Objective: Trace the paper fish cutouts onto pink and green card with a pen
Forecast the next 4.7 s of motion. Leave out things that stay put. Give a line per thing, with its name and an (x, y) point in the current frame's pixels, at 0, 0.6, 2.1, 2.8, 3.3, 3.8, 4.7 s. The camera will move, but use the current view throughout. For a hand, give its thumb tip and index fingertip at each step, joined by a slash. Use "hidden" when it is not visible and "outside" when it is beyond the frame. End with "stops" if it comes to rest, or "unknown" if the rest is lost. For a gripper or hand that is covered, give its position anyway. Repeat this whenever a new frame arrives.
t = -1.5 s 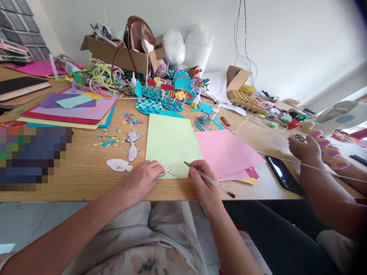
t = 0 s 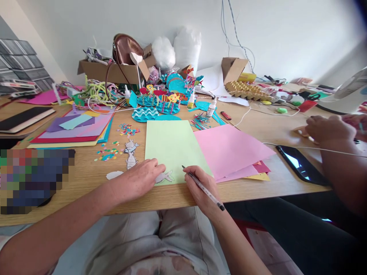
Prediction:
clear pen with black ends: (204, 188) (203, 188) (205, 182) (184, 183) (175, 184) (174, 183) (178, 186)
plain white paper fish cutout: (163, 176) (160, 173) (157, 149) stops
left hand: (151, 176)/(160, 178) (149, 176)/(160, 175) (142, 185)/(152, 186) (146, 188)/(154, 186) (144, 190)/(155, 186) stops
right hand: (187, 175)/(183, 174) (186, 175)/(183, 175) (185, 171)/(181, 171) (165, 177)/(165, 178) (161, 177)/(158, 179) (161, 177)/(157, 177) (163, 182)/(162, 185)

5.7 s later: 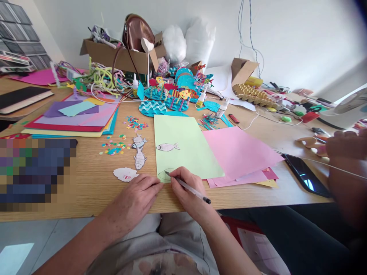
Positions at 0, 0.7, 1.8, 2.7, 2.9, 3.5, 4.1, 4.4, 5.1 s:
right hand: (174, 178)/(170, 179) (177, 180)/(175, 183) (176, 179)/(174, 182) (178, 182)/(176, 186) (176, 181)/(173, 184) (174, 179)/(169, 179) (178, 183)/(175, 186) (177, 182)/(174, 183) (174, 182)/(170, 184)

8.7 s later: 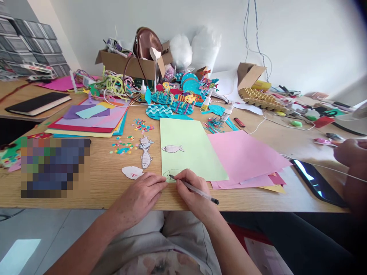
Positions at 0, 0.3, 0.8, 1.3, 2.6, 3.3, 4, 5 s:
clear pen with black ends: (194, 189) (192, 190) (191, 190) (192, 190) (218, 214) (222, 213) (218, 207) (217, 207)
plain white paper fish cutout: (172, 148) (172, 148) (172, 148) (172, 148) (172, 148) (172, 148) (175, 148) (141, 158)
left hand: (159, 190)/(170, 185) (158, 190)/(170, 185) (159, 191)/(170, 185) (159, 190)/(170, 185) (155, 189)/(167, 186) (154, 179)/(163, 172) (170, 151)/(173, 150) (134, 161)/(143, 160)
right hand: (179, 181)/(176, 182) (178, 181)/(174, 183) (177, 181)/(174, 183) (177, 182)/(174, 184) (201, 195)/(194, 193) (206, 194)/(200, 191) (204, 191)/(197, 191) (202, 191)/(196, 191)

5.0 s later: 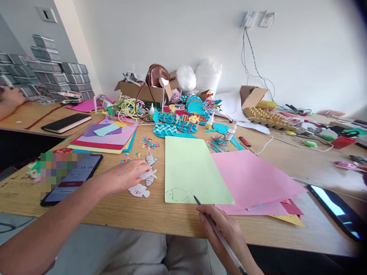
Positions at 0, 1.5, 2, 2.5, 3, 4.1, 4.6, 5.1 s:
clear pen with black ends: (220, 235) (220, 238) (226, 229) (224, 225) (232, 221) (228, 219) stops
plain white paper fish cutout: (146, 175) (140, 184) stops
striped paper fish cutout: (151, 180) (152, 172) (185, 173) (192, 202) (203, 198) (199, 199) stops
left hand: (139, 177)/(148, 177) (145, 166)/(146, 169) (182, 176)/(179, 176) (193, 208)/(193, 205) (117, 178)/(135, 172) unknown
right hand: (204, 215)/(197, 213) (203, 215)/(196, 216) (207, 208)/(202, 200) (201, 212)/(202, 202) (211, 210)/(212, 203) (209, 211)/(210, 205) (209, 211)/(209, 205) (211, 214)/(211, 207)

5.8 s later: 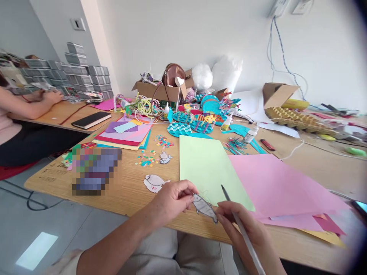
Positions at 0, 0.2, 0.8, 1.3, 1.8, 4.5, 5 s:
clear pen with black ends: (243, 231) (247, 226) (250, 232) (256, 218) (239, 211) (241, 213) (241, 214)
striped paper fish cutout: (204, 207) (202, 197) (220, 204) (231, 201) (218, 199) stops
left hand: (195, 199)/(199, 198) (194, 193)/(197, 188) (210, 197)/(210, 193) (187, 198)/(199, 194) (179, 194)/(192, 194) unknown
right hand: (219, 214)/(217, 209) (224, 207)/(223, 200) (232, 214)/(226, 205) (243, 207)/(235, 201) (230, 205)/(222, 199) stops

